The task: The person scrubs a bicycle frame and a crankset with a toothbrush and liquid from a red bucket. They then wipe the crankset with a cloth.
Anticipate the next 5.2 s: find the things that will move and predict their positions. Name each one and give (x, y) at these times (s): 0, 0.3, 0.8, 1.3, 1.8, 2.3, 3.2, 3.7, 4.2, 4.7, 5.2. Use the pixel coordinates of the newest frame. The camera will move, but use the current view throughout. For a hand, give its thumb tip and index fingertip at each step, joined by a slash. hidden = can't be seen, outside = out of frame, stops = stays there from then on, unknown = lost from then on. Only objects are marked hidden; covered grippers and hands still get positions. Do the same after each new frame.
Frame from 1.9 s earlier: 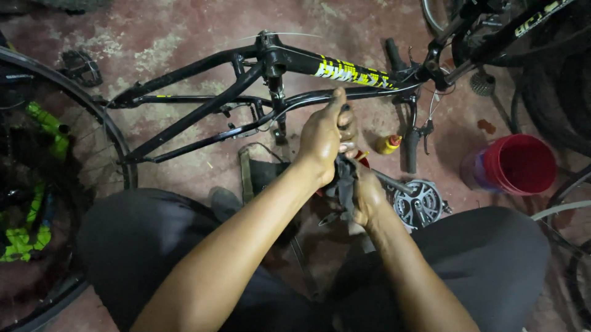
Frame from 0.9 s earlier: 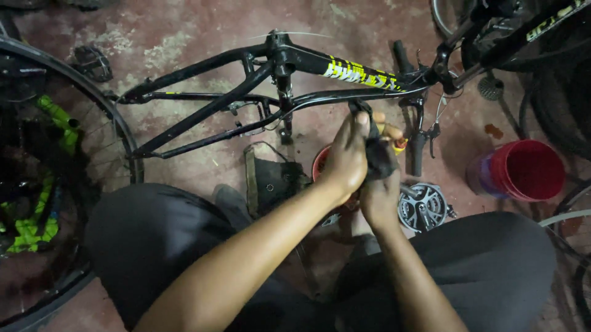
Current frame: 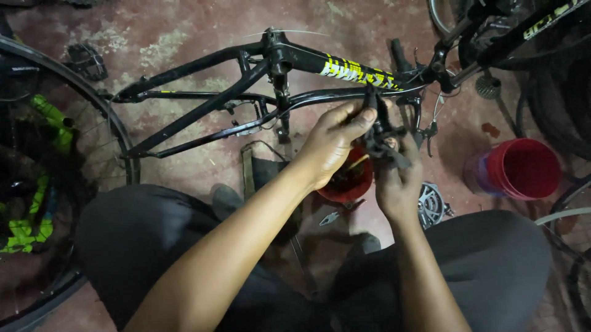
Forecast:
dark grey cloth: (383, 140) (391, 150) (384, 129) (372, 149) (373, 161) (368, 156) (369, 156) (378, 172) (382, 151) (376, 143) (372, 161)
dark metal bottom bracket spindle: (373, 111) (380, 116) hidden hidden hidden (369, 123) (375, 126) (388, 144) (389, 128) (387, 145) (387, 128)
left hand: (382, 113)/(383, 104) (386, 124)/(386, 122) (367, 100)/(372, 97) (386, 121)/(386, 122) (383, 133)/(380, 133) (365, 119)/(366, 123) (374, 112)/(375, 116) (397, 128)/(396, 130) (369, 116)/(376, 116) (374, 129)/(375, 122) (361, 126)/(370, 132)
right hand: (392, 140)/(379, 144) (395, 148)/(382, 145) (419, 131)/(403, 125) (377, 136)/(393, 132) (387, 142)/(394, 144) (376, 145)/(365, 141) (383, 143)/(371, 137) (373, 141)/(365, 137) (392, 154)/(385, 137) (384, 162)/(374, 136) (404, 142)/(386, 135)

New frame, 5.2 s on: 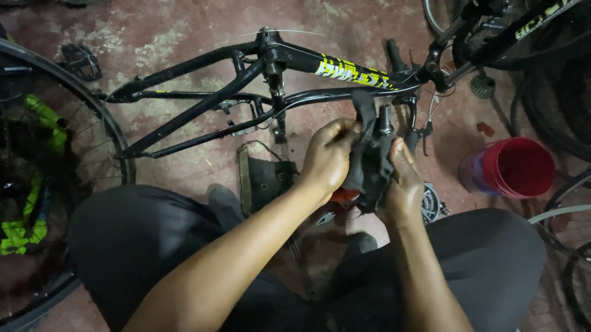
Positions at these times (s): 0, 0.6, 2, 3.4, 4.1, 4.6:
dark grey cloth: (370, 161) (372, 159) (351, 167) hidden (348, 147) (302, 179)
dark metal bottom bracket spindle: (385, 129) (402, 125) hidden hidden hidden hidden
left hand: (359, 127)/(368, 132) (363, 106)/(379, 129) (359, 115)/(345, 160) (373, 138)/(349, 133) (356, 109)/(358, 125) (303, 61)/(318, 85)
right hand: (402, 143)/(385, 136) (392, 138)/(390, 133) (345, 161)/(344, 154) (351, 162)/(359, 169) (335, 158)/(333, 158) (320, 176)/(320, 179)

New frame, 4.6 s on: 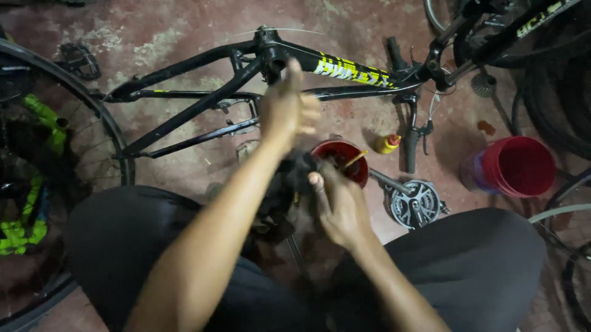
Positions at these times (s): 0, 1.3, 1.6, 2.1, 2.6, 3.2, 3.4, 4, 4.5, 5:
dark grey cloth: (295, 180) (335, 159) (331, 162) (338, 167) (339, 170) (336, 171) (336, 172) (351, 167) (355, 148) (337, 162)
dark metal bottom bracket spindle: hidden (334, 137) (324, 139) (343, 148) (342, 143) (340, 141) (340, 144) (338, 136) (336, 130) (334, 128)
left hand: (295, 60)/(310, 85) (328, 116)/(329, 138) (316, 99)/(329, 103) (345, 136)/(345, 129) (342, 124)/(341, 120) (340, 122)/(340, 117) (341, 123)/(336, 119) (345, 134)/(340, 137) (328, 114)/(323, 117) (330, 110)/(330, 113)
right hand: (313, 176)/(315, 180) (344, 146)/(333, 135) (329, 157)/(334, 144) (359, 142)/(356, 146) (350, 137)/(345, 137) (340, 141)/(337, 142) (352, 134)/(340, 131) (360, 145)/(357, 144) (382, 140)/(380, 140) (338, 143)/(346, 130)

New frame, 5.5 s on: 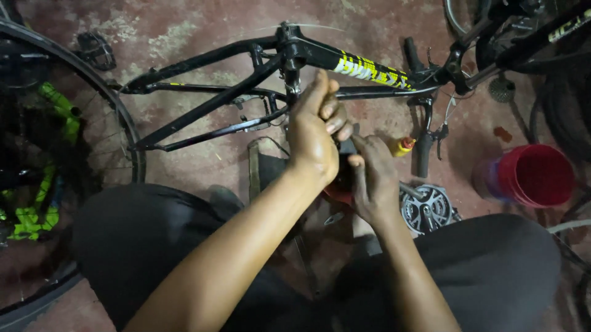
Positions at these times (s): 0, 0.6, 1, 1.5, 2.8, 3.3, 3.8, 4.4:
dark grey cloth: (344, 161) (353, 181) (344, 182) (337, 168) (364, 186) (395, 164) (364, 148) (390, 163)
dark metal bottom bracket spindle: (336, 136) (335, 140) (335, 143) (331, 138) (378, 116) (365, 107) (372, 131) (379, 154)
left hand: (320, 70)/(334, 89) (344, 78)/(350, 112) (297, 58)/(315, 91) (305, 64)/(317, 98) (388, 127)/(384, 126) (366, 118)/(366, 114) (356, 148)/(357, 150) (359, 157)/(370, 145)
right hand: (350, 157)/(350, 135) (378, 147)/(372, 143) (376, 146)/(351, 146) (349, 152)/(335, 153) (386, 131)/(371, 130) (442, 131)/(412, 127) (379, 141)/(371, 137) (426, 134)/(410, 133)

